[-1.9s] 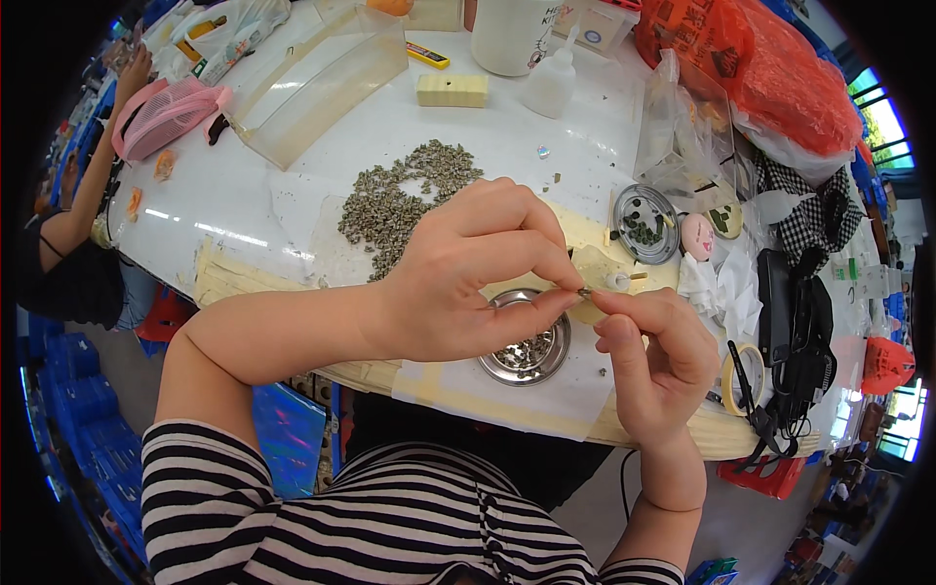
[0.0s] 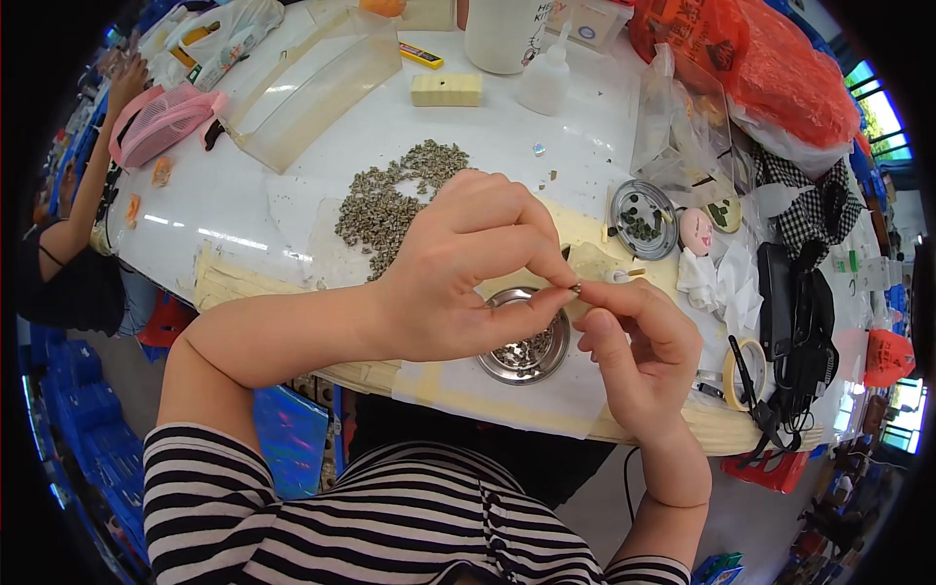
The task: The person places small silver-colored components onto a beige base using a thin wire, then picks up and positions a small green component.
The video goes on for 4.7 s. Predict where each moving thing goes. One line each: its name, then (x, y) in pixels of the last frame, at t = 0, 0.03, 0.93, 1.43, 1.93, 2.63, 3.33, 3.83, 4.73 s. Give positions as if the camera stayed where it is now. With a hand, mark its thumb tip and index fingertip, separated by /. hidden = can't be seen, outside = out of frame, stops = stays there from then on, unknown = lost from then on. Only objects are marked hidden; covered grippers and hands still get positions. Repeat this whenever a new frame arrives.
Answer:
small silver and green jewelry component: (576, 288) (575, 286) (584, 309) (576, 278) (581, 292) (577, 277) (574, 271) (582, 294) (573, 277)
left hand: (542, 290)/(558, 280) (543, 290)/(559, 279) (551, 310)/(571, 303) (544, 284)/(557, 273) (546, 296)/(560, 286) (544, 283)/(558, 274) (541, 278)/(556, 266) (548, 298)/(566, 289) (544, 286)/(551, 276)

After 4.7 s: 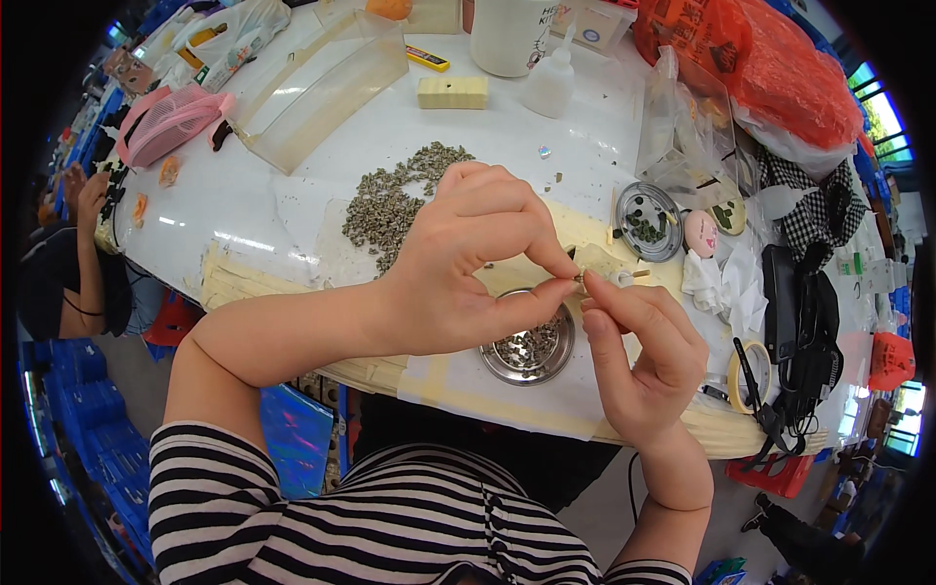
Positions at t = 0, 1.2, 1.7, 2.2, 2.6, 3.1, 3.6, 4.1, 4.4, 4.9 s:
small silver and green jewelry component: (579, 278) (580, 279) (587, 288) (580, 287) (590, 324) (578, 295) stops
thin applicator stick: (639, 273) (639, 273) (639, 273) (639, 273) (639, 273) (639, 273) (643, 279) (615, 308) stops
left hand: (550, 287)/(557, 277) (549, 284)/(558, 274) (554, 293)/(563, 284) (547, 289)/(561, 282) (549, 320)/(575, 316) (547, 298)/(561, 292) stops
right hand: (582, 314)/(589, 274) (586, 312)/(591, 274) (582, 316)/(577, 284) (666, 287)/(675, 274) (588, 329)/(583, 306) (636, 295)/(645, 280) (659, 283)/(671, 274) (624, 318)/(645, 301) stops

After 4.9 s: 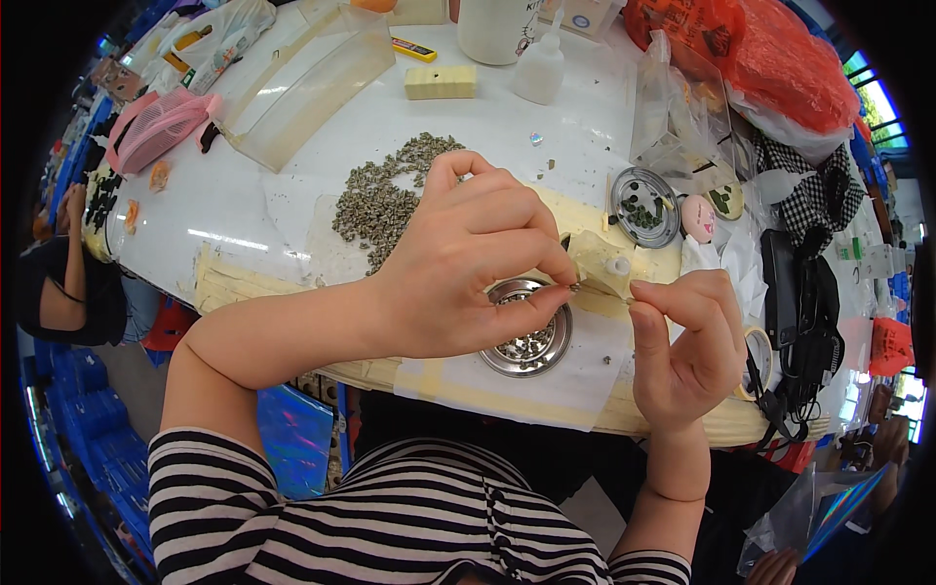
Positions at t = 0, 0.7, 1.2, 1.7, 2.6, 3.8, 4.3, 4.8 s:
small silver and green jewelry component: (575, 288) (551, 293) (537, 298) (533, 272) (547, 287) (543, 291) (549, 296) (543, 302)
thin applicator stick: (610, 295) (629, 254) (635, 259) stops
left hand: (544, 290)/(558, 281) (524, 290)/(548, 287) (519, 296)/(539, 296) (513, 270)/(529, 267) (516, 281)/(541, 279) (517, 289)/(535, 285) (520, 294)/(538, 291) (519, 300)/(538, 293)
right hand: (618, 304)/(639, 285) (619, 274)/(639, 254) (558, 312)/(558, 305) (548, 312)/(568, 283) (559, 309)/(571, 300) (561, 309)/(577, 308) (560, 313)/(580, 310) (565, 314)/(571, 309)

